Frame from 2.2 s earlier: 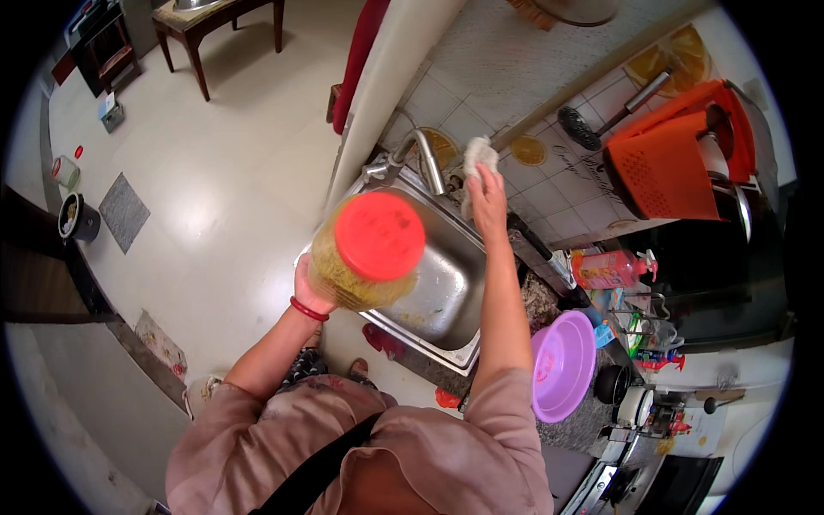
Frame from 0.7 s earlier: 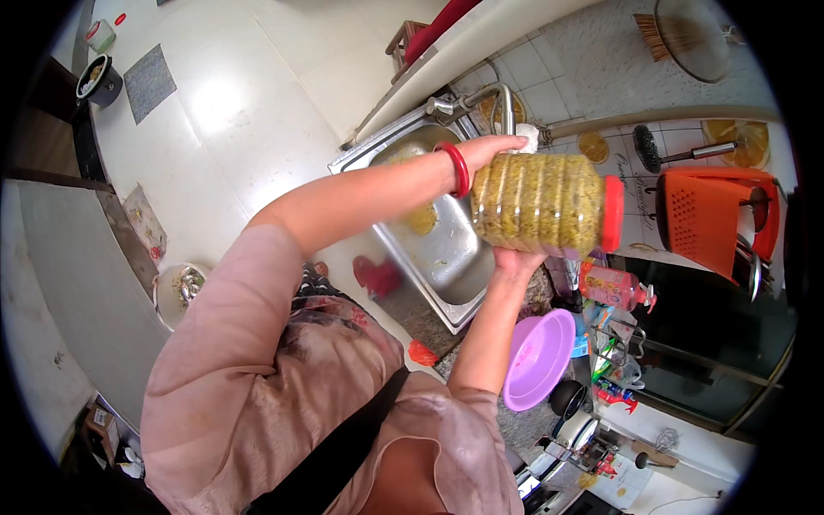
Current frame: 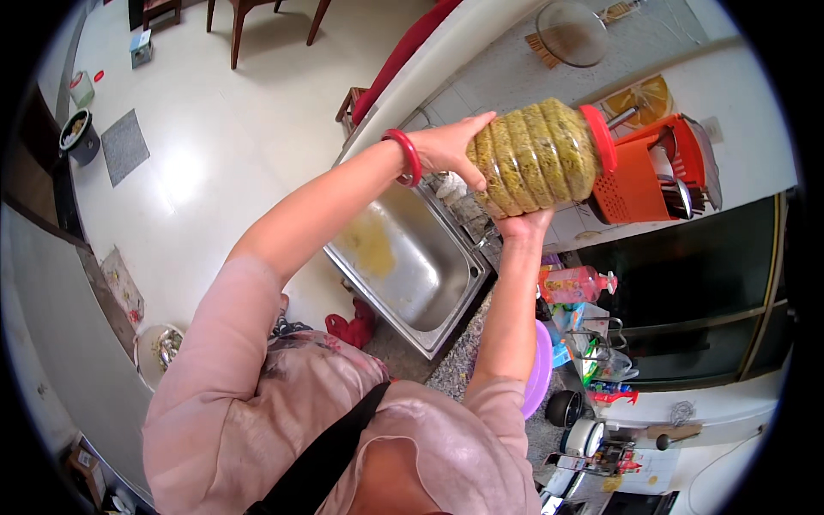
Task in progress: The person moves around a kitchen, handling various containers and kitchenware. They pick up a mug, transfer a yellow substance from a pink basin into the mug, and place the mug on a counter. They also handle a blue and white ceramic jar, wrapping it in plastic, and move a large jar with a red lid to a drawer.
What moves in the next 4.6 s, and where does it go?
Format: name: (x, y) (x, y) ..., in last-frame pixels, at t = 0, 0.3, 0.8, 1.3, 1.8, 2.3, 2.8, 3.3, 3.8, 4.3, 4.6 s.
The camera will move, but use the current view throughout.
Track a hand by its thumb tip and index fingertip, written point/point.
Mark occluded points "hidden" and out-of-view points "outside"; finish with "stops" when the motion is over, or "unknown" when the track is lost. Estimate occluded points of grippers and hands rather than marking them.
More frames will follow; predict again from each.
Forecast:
large filled jar with red lid: (541, 158) (521, 170) (452, 160) (270, 153) (170, 105) (200, 124) (176, 151) (175, 170) (152, 149) (156, 78) (141, 58)
left hand: (492, 189)/(498, 126) (466, 201)/(482, 136) (405, 143)/(429, 141) (241, 135)/(273, 118) (168, 118)/(192, 103) (166, 122)/(190, 109) (175, 134)/(195, 125) (174, 152)/(188, 144) (136, 139)/(154, 126) (130, 95)/(151, 83) (116, 80)/(131, 69)
right hand: (554, 175)/(527, 153) (546, 188)/(522, 163) (495, 189)/(477, 169) (259, 173)/(292, 64) (148, 113)/(143, 89) (194, 79)/(199, 89) (200, 115)/(220, 89) (195, 96)/(198, 104) (186, 86)/(187, 94) (174, 43)/(165, 54) (153, 28)/(143, 40)

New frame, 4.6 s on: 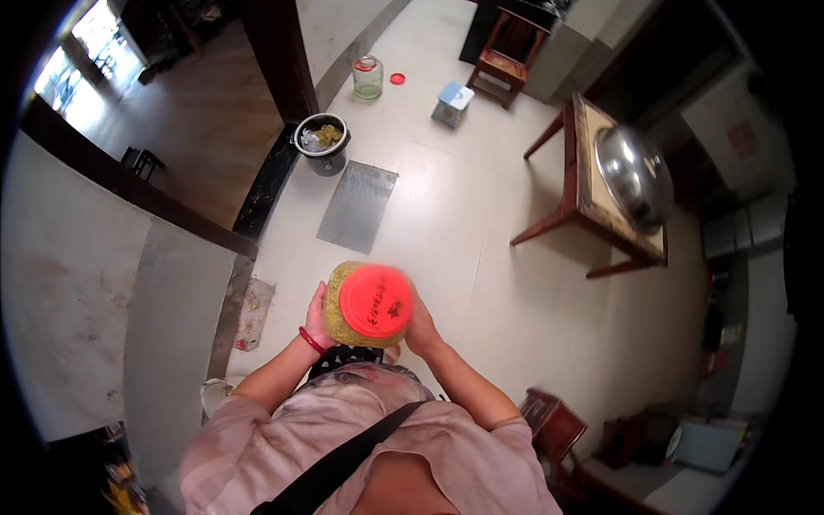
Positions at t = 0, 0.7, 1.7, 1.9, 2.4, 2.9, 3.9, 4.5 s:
large filled jar with red lid: (368, 304) (455, 102) (445, 0) outside outside outside (491, 11) hidden
left hand: (326, 280)/(358, 276) (411, 97)/(434, 100) outside/(432, 1) outside outside outside (497, 12)/(499, 15) (449, 6)/(448, 7)
right hand: (407, 284)/(390, 271) (483, 84)/(471, 82) outside outside outside outside (499, 6)/(499, 12) (499, 6)/(498, 12)

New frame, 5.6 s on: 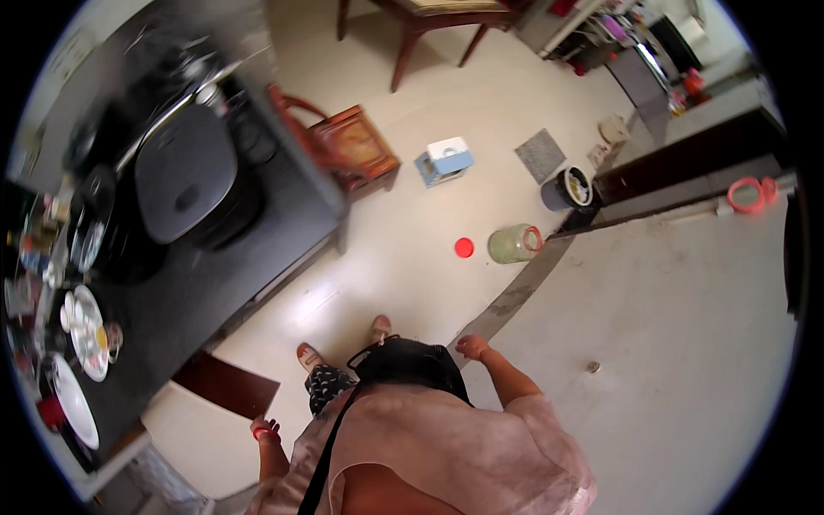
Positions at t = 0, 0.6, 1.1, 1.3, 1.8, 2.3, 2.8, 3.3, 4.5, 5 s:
left hand: (259, 414)/(261, 416) (233, 326)/(229, 318) (308, 291)/(308, 303) (385, 214)/(379, 223) (429, 150)/(424, 154) (562, 79)/(559, 81) (533, 83)/(528, 85) (581, 61)/(578, 61) (602, 65)/(600, 67) (603, 84)/(603, 86)
right hand: (455, 349)/(458, 346) (489, 306)/(490, 307) (514, 271)/(514, 273) (529, 239)/(528, 237) (560, 180)/(559, 182) (588, 180)/(585, 183) (612, 125)/(610, 129) (618, 127)/(617, 130) (632, 79)/(631, 79) (627, 49)/(626, 49)

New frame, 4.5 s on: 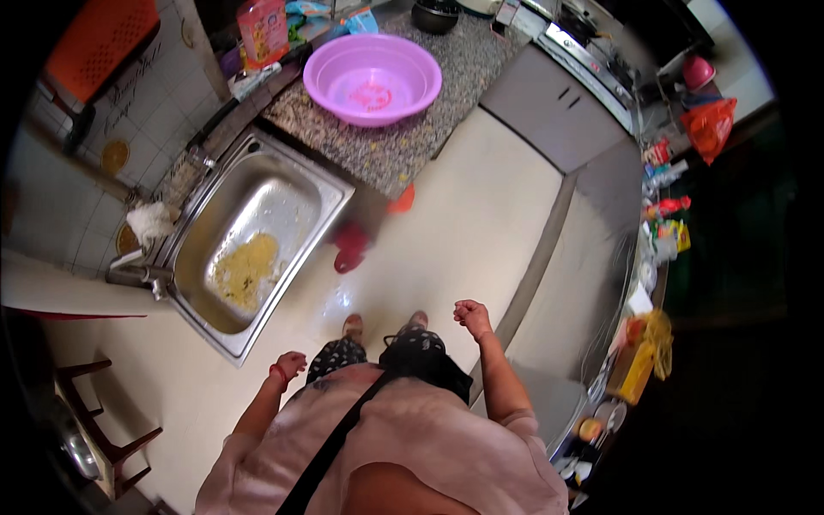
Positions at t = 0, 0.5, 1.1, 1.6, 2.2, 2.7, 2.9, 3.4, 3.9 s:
purple plastic basin: (372, 80) (372, 80) (375, 79) (326, 168) (255, 242) (243, 241) (245, 240) (256, 243) (247, 243)
left hand: (304, 360)/(305, 358) (339, 382)/(342, 385) (387, 369)/(384, 369) (345, 271)/(350, 259) (236, 289)/(237, 280) (223, 286)/(225, 277) (224, 287)/(226, 278) (229, 295)/(231, 291) (214, 304)/(215, 295)
right hand: (457, 307)/(456, 307) (449, 145)/(445, 147) (425, 90)/(421, 91) (395, 128)/(385, 129) (288, 149)/(302, 145) (216, 152)/(222, 149) (223, 145)/(227, 144) (234, 147)/(237, 147) (428, 137)/(444, 120)

